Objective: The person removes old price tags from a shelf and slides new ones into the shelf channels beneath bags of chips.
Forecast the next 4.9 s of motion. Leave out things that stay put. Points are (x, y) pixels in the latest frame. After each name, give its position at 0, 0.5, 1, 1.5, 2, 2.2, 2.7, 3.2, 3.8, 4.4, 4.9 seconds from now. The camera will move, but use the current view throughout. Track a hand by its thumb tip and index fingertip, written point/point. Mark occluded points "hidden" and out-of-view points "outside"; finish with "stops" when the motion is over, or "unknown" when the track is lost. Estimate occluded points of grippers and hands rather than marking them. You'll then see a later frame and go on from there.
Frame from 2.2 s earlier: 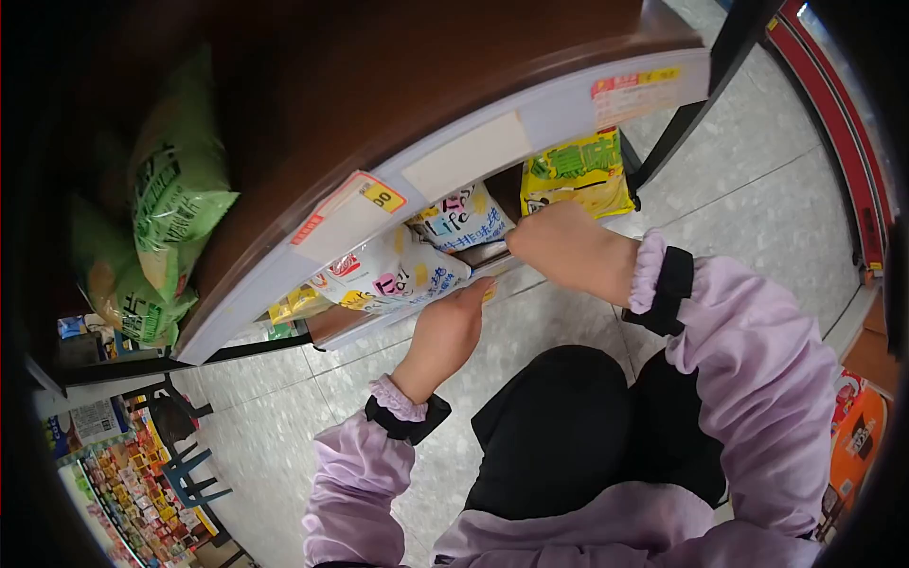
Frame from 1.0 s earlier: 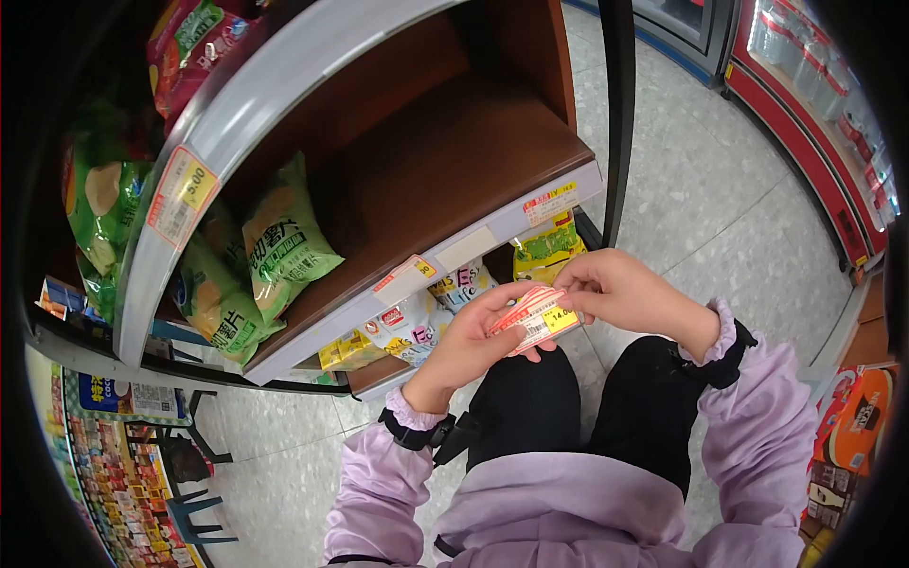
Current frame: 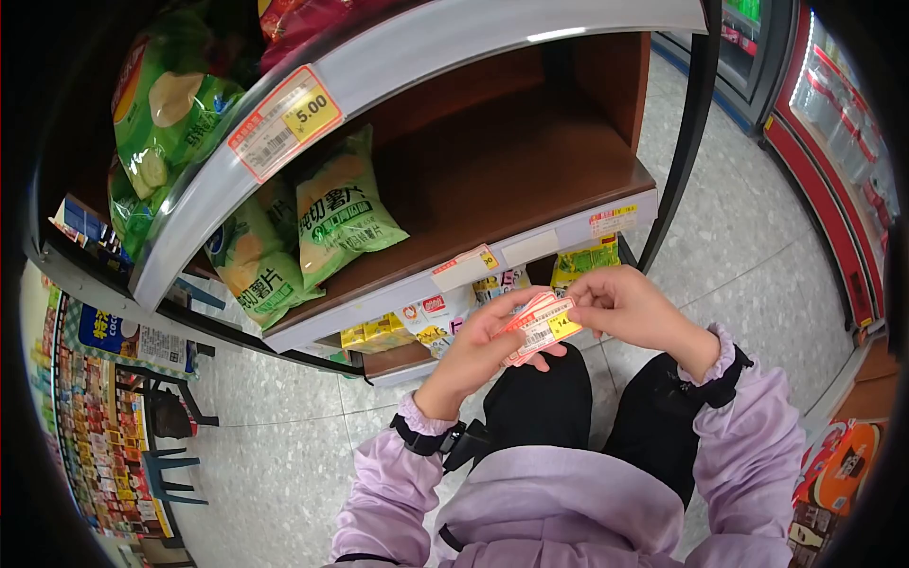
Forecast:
14.00 price tag: (544, 331) (549, 328) (560, 330) (553, 332) (521, 351) (506, 352) (509, 356) (552, 340) (562, 292) (523, 141) hidden
stack of price tags: (527, 315) (534, 315) (547, 315) (538, 320) (503, 343) (489, 344) (496, 347) (536, 332) (542, 281) (454, 132) hidden
left hand: (530, 334)/(547, 292) (527, 310)/(551, 290) (542, 312)/(562, 292) (544, 329)/(555, 296) (513, 345)/(528, 319) (499, 344)/(512, 318) (499, 351)/(514, 327) (535, 339)/(559, 303) (545, 285)/(573, 254) (468, 113)/(558, 87) unknown
right hand: (572, 316)/(568, 311) (575, 315)/(572, 309) (585, 315)/(585, 311) (568, 313)/(576, 309) (532, 331)/(543, 325) (514, 332)/(525, 324) (517, 342)/(537, 334) (567, 333)/(571, 320) (586, 277)/(593, 276) (604, 136)/(631, 128) unknown

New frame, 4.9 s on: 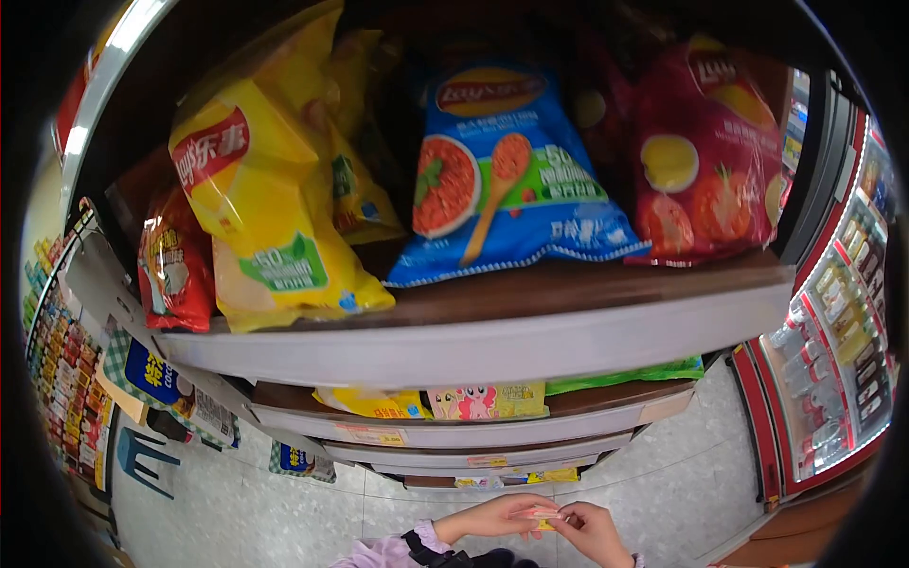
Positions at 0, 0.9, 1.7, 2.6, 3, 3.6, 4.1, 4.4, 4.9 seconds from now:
14.00 price tag: (544, 521) (567, 521) (606, 498) (680, 435) (667, 398) stops
stack of price tags: (535, 515) (535, 517) (491, 512) (637, 406) (634, 383) stops
left hand: (537, 520)/(557, 507) (534, 519)/(558, 502) (481, 514)/(502, 522) (655, 432)/(652, 411) (644, 407)/(643, 397) (641, 404)/(639, 396) (643, 405)/(644, 396) stops
right hand: (552, 524)/(558, 515) (591, 519)/(596, 512) (639, 501)/(636, 496) (700, 428)/(693, 424) (689, 396)/(687, 389) (691, 408)/(689, 398) (693, 409)/(690, 396) (700, 410)/(695, 394) (702, 409)/(698, 395)

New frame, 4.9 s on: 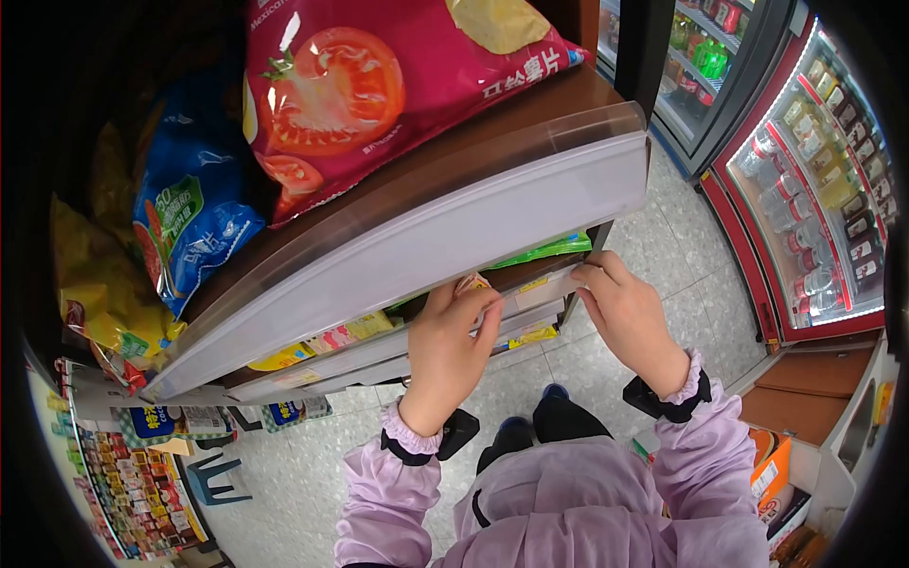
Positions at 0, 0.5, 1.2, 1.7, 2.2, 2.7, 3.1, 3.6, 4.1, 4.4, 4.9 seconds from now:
14.00 price tag: (530, 288) (534, 286) (550, 286) (543, 291) (532, 297) stops
stack of price tags: (473, 285) (479, 283) (499, 276) (500, 278) (490, 277) (502, 277) (502, 278) (499, 275) (500, 276) (497, 282) (420, 334)
left hand: (495, 306)/(492, 296) (503, 307)/(498, 298) (528, 302)/(525, 292) (526, 306)/(523, 300) (504, 307)/(500, 308) (504, 311)/(501, 308) (504, 313)/(501, 307) (500, 313)/(501, 301) (499, 314)/(502, 304) (496, 323)/(498, 309) (433, 357)/(425, 291)
right hand: (593, 293)/(583, 277) (590, 295)/(584, 277) (591, 299)/(585, 285) (575, 289)/(573, 276) (570, 291)/(558, 281) (568, 291)/(567, 286) (567, 294)/(565, 288) (570, 295)/(567, 289) (577, 286)/(572, 281) (573, 289)/(570, 283) (459, 339)/(465, 314)

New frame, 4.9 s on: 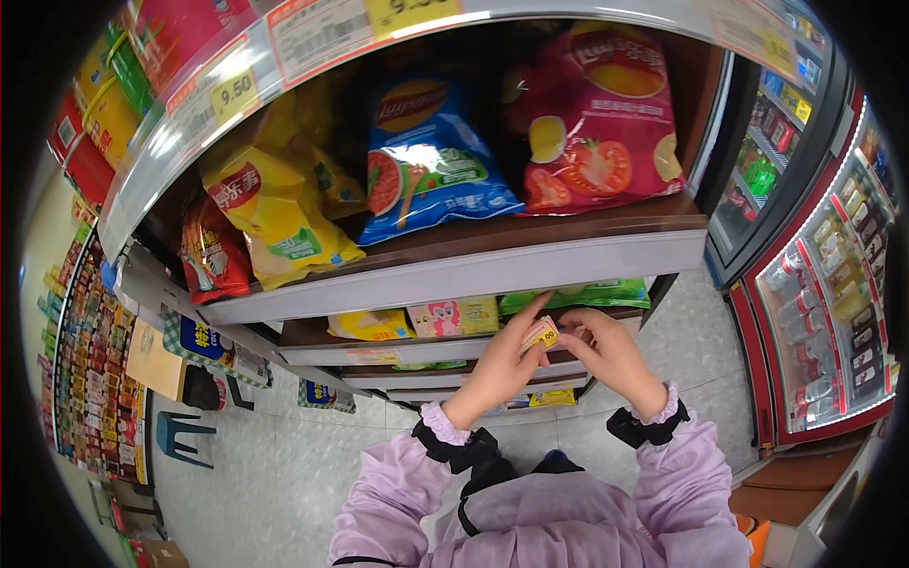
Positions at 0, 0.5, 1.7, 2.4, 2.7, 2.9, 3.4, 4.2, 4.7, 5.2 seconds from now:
8.00 price tag: (540, 337) (487, 343) (411, 354) (380, 361) (376, 374) (376, 380) (384, 383) (414, 388) (459, 410) (489, 417)
stack of price tags: (535, 331) (475, 339) (396, 348) (363, 355) (360, 367) (359, 373) (366, 374) (401, 378) (445, 399) (476, 406)
left hand: (538, 351)/(551, 300) (480, 356)/(494, 315) (393, 367)/(416, 330) (358, 376)/(379, 336) (355, 386)/(378, 350) (356, 390)/(382, 357) (365, 391)/(388, 362) (391, 394)/(415, 368) (437, 414)/(459, 389) (469, 422)/(487, 396)
right hand: (564, 340)/(569, 325) (505, 340)/(510, 337) (435, 346)/(437, 344) (404, 355)/(409, 354) (392, 373)/(401, 367) (391, 376)/(400, 371) (399, 380)/(409, 373) (434, 386)/(441, 383) (480, 408)/(485, 407) (509, 413)/(512, 413)

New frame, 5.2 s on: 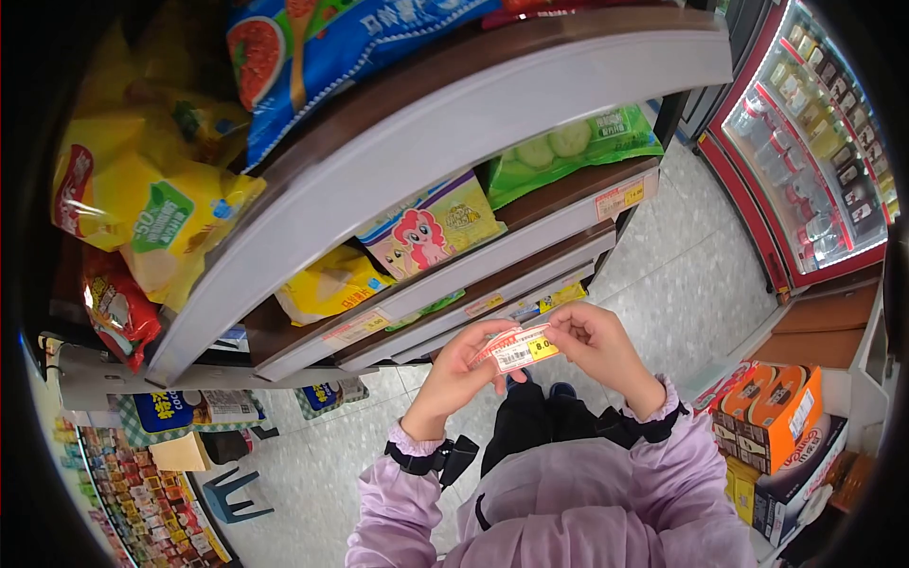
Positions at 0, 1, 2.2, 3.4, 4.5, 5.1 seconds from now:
8.00 price tag: (525, 348) (560, 344) (481, 368) (501, 396) (582, 368) (689, 228)
stack of price tags: (504, 341) (546, 341) (465, 366) (479, 390) (436, 420) (485, 260)
left hand: (503, 364)/(512, 323) (549, 352)/(554, 327) (472, 374)/(473, 351) (488, 404)/(500, 370) (424, 437)/(457, 446) (434, 313)/(533, 240)
right hand: (548, 334)/(552, 332) (577, 335)/(578, 333) (495, 368)/(496, 358) (522, 397)/(527, 384) (642, 358)/(634, 349) (755, 208)/(738, 199)

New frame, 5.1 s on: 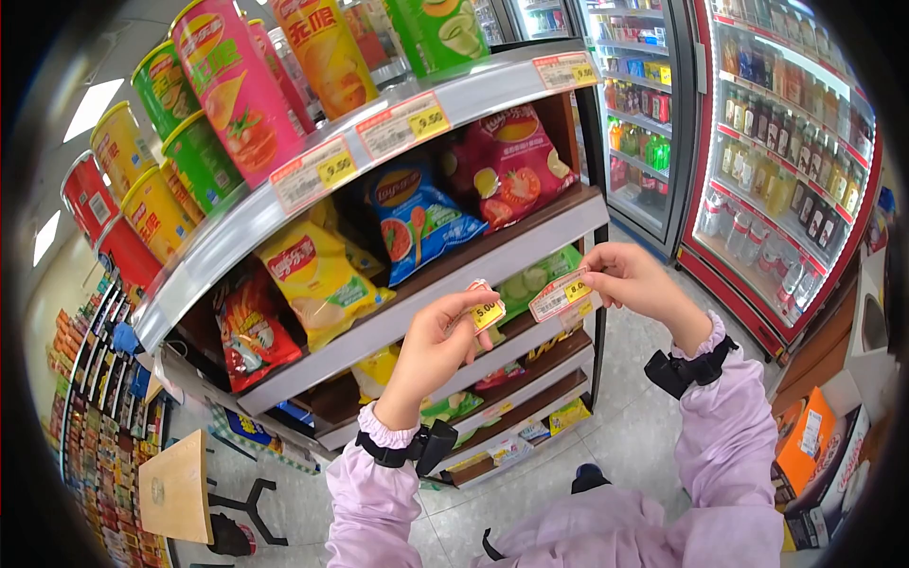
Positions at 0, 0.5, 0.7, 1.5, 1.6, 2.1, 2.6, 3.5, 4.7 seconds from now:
8.00 price tag: (560, 295) (564, 223) (564, 212) (555, 205) (556, 204) (555, 207) (555, 205) (560, 206) (558, 230)
stack of price tags: (484, 305) (514, 209) (517, 197) (511, 190) (513, 190) (512, 193) (512, 190) (517, 190) (520, 205)
left hand: (472, 320)/(496, 300) (537, 222)/(526, 210) (542, 216)/(529, 203) (531, 210)/(526, 208) (534, 213)/(528, 208) (533, 213)/(528, 208) (533, 209)/(528, 205) (538, 212)/(534, 207) (533, 234)/(528, 230)
right hand: (585, 278)/(582, 278) (588, 210)/(586, 207) (585, 202)/(583, 201) (576, 193)/(574, 188) (579, 194)/(577, 190) (577, 197)/(576, 193) (590, 224)/(589, 207) (592, 217)/(593, 192) (587, 214)/(580, 208)

